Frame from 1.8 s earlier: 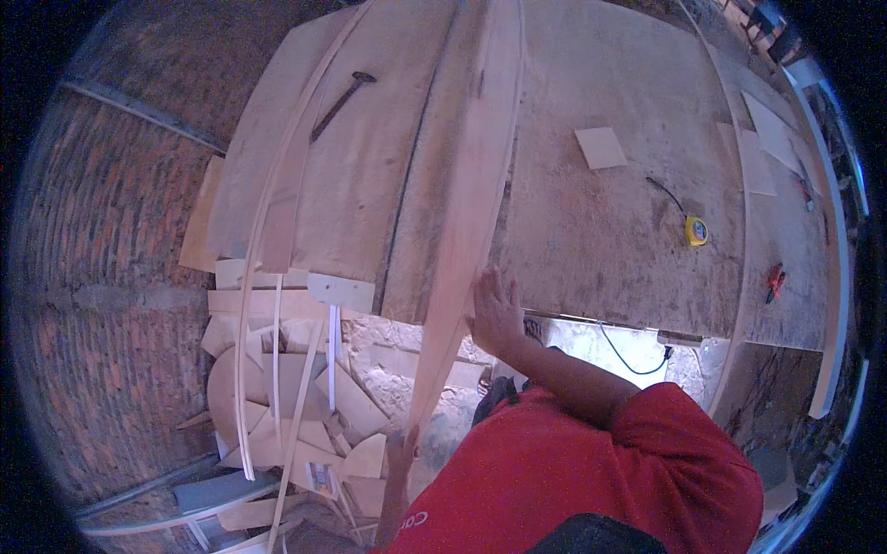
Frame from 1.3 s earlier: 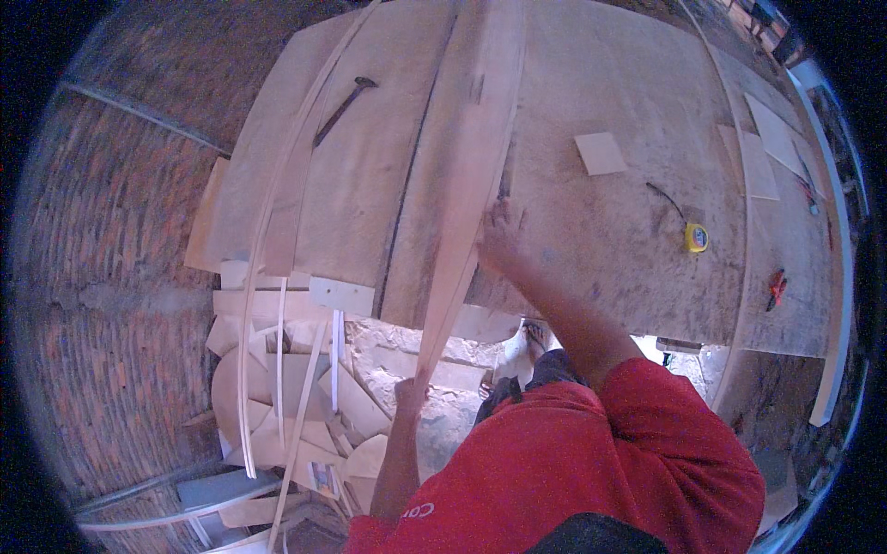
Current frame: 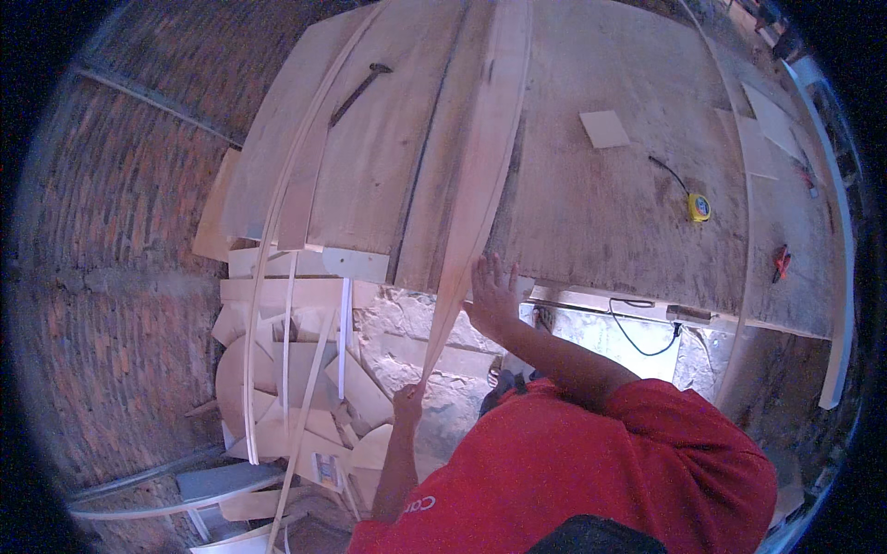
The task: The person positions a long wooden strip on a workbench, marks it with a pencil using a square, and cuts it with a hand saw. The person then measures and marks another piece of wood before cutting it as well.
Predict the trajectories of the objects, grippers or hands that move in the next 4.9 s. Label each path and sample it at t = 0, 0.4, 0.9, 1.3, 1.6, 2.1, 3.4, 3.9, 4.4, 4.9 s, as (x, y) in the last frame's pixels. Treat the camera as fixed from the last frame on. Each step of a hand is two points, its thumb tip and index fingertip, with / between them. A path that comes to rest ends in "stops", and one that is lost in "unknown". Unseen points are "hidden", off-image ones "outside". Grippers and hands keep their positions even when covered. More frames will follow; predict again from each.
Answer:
tapered plywood board: (489, 155) (488, 146) (494, 134) (496, 129) (491, 140) (493, 121) (492, 124) (490, 126) (492, 117) (492, 119)
left hand: (421, 382)/(420, 389) (420, 375)/(419, 382) (428, 362)/(427, 370) (449, 303)/(458, 321) (446, 319)/(453, 339) (449, 293)/(450, 310) (473, 273)/(471, 239) (465, 247)/(463, 218) (477, 249)/(472, 214) unknown
right hand: (462, 302)/(477, 262) (465, 288)/(477, 249) (463, 279)/(481, 239) (470, 275)/(491, 234) (463, 294)/(487, 251) unknown

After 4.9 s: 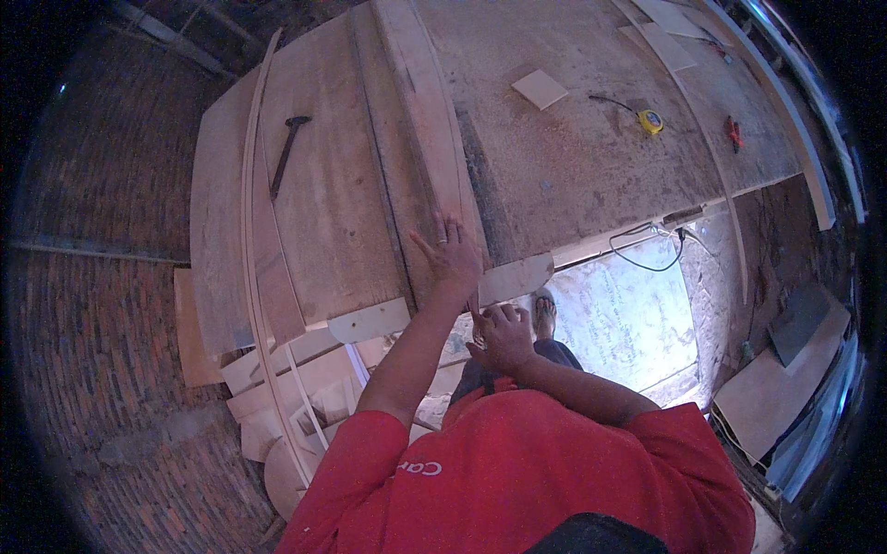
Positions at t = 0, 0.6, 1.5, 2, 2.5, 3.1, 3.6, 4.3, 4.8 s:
tapered plywood board: (437, 122) (432, 116) (430, 105) (427, 102) (423, 91) (421, 88) (418, 68) (413, 51) (408, 54)
right hand: (478, 340)/(475, 304) (476, 331)/(478, 293) (477, 329)/(466, 274) (472, 300)/(462, 251) (458, 270)/(451, 230) (458, 278)/(452, 244) (456, 268)/(452, 243) (456, 247)/(451, 245) (439, 224)/(435, 219)

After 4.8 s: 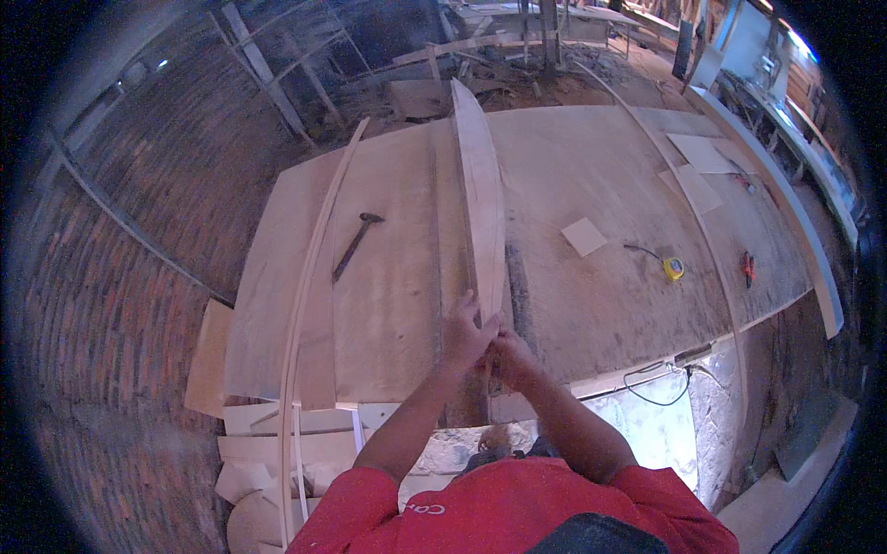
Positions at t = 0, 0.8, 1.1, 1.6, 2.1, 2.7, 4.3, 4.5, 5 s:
tapered plywood board: (484, 191) (583, 232) (651, 283) (686, 310) (734, 309) (742, 301) (590, 440) (569, 446) (534, 492)
left hand: (497, 318)/(477, 302) (548, 366)/(540, 361) (622, 318)/(618, 329) (688, 327)/(681, 327) (777, 365)/(764, 377) (719, 296)/(732, 239) outside outside outside
right hand: (481, 345)/(478, 340) (642, 407)/(637, 412) (709, 483)/(703, 488) (736, 539)/(735, 536) (775, 408)/(788, 382) unknown

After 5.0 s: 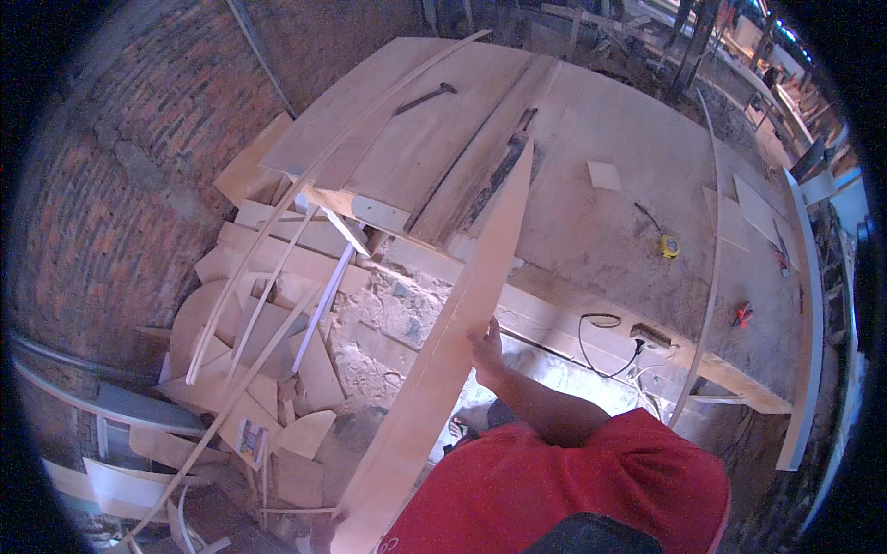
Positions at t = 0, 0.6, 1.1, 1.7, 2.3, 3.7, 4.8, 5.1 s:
tapered plywood board: (443, 363) (436, 336) (433, 330) (439, 311) (450, 288) (480, 229) (488, 221) (489, 219)
left hand: (351, 508)/(338, 514) (348, 492)/(330, 493) (344, 472)/(329, 478) (348, 454)/(336, 466) (363, 422)/(350, 428) (405, 341)/(396, 347) (413, 327)/(405, 337) (414, 325)/(406, 336)
right hand: (466, 330)/(484, 311) (465, 297)/(493, 271) (462, 282)/(495, 257) (469, 267)/(500, 239) (487, 236)/(513, 213) (513, 185)/(527, 165) (514, 179)/(528, 162) (515, 177)/(529, 161)

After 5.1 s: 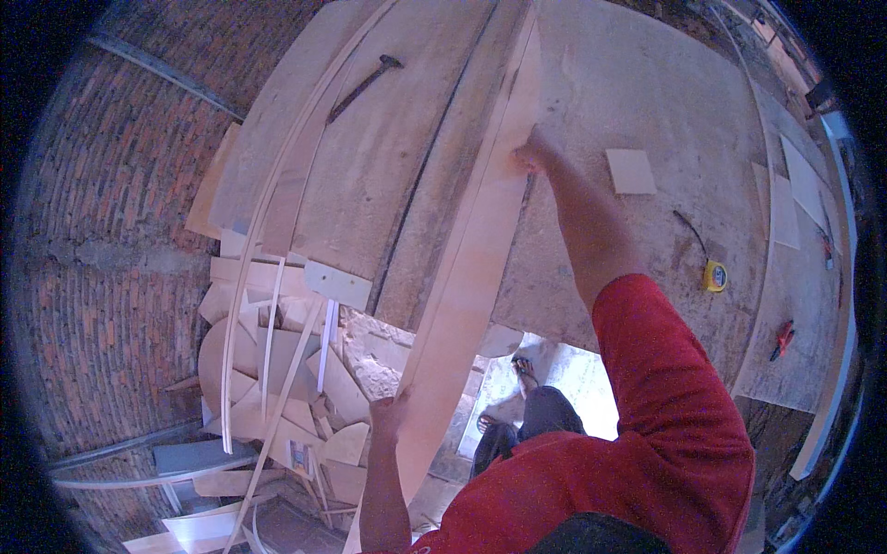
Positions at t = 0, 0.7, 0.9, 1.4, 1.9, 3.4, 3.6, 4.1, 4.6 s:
tapered plywood board: (478, 242) (457, 297) (450, 330) (427, 392) (414, 428) (414, 243) (406, 254) (367, 307) (298, 343)
thin plywood offcut strip: hidden hidden hidden hidden hidden (287, 246) (290, 277) stops
black power cord with plug: (646, 411) (646, 411) (646, 411) (646, 411) (646, 411) (646, 411) (646, 411) (646, 411) (631, 399)
left hand: (411, 391)/(406, 399) (395, 434)/(384, 433) (389, 456)/(381, 456) (378, 477)/(375, 478) (374, 495)/(374, 496) (347, 333)/(344, 329) (379, 398)/(369, 395) (359, 423)/(366, 434) (327, 431)/(342, 431)
right hand: (506, 167)/(521, 136) (484, 217)/(504, 183) (473, 251)/(495, 214) (434, 386)/(458, 367) (411, 446)/(404, 432) (418, 254)/(410, 257) (402, 239)/(396, 243) (427, 352)/(432, 334) (649, 389)/(657, 390)

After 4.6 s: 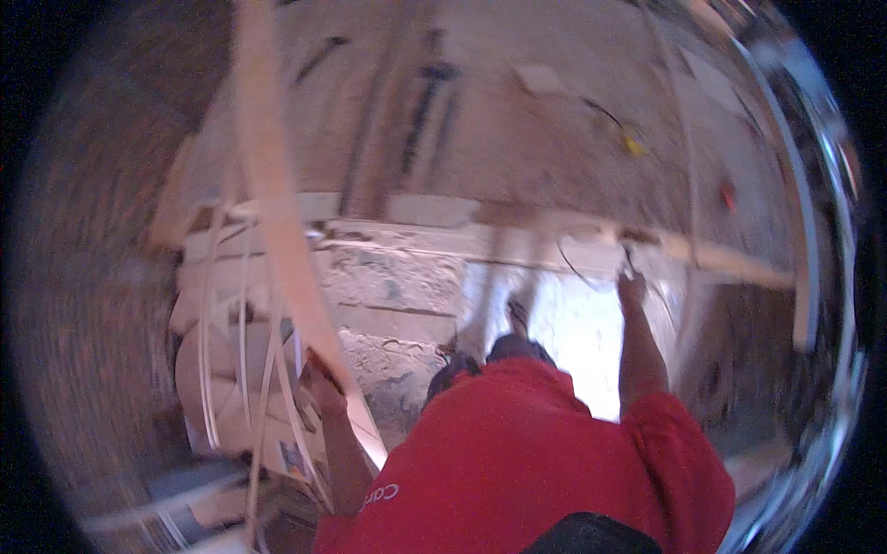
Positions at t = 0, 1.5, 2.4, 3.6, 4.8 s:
tapered plywood board: (284, 249) (225, 335) (155, 203) hidden hidden
long narrow wooden strip: (219, 215) (219, 215) (219, 215) (253, 138) (281, 115)
thin plywood offcut strip: (266, 298) (266, 298) (266, 298) (261, 190) (267, 158)
black power cord with plug: (610, 281) (552, 247) stops
left hand: (314, 343)/(329, 346) (234, 416)/(234, 431) (162, 142)/(160, 156) (264, 283)/(267, 279) (253, 238)/(242, 214)
right hand: (626, 274)/(634, 277) (491, 278)/(493, 278) (499, 325)/(503, 327) (262, 225)/(271, 231) (485, 310)/(493, 306)

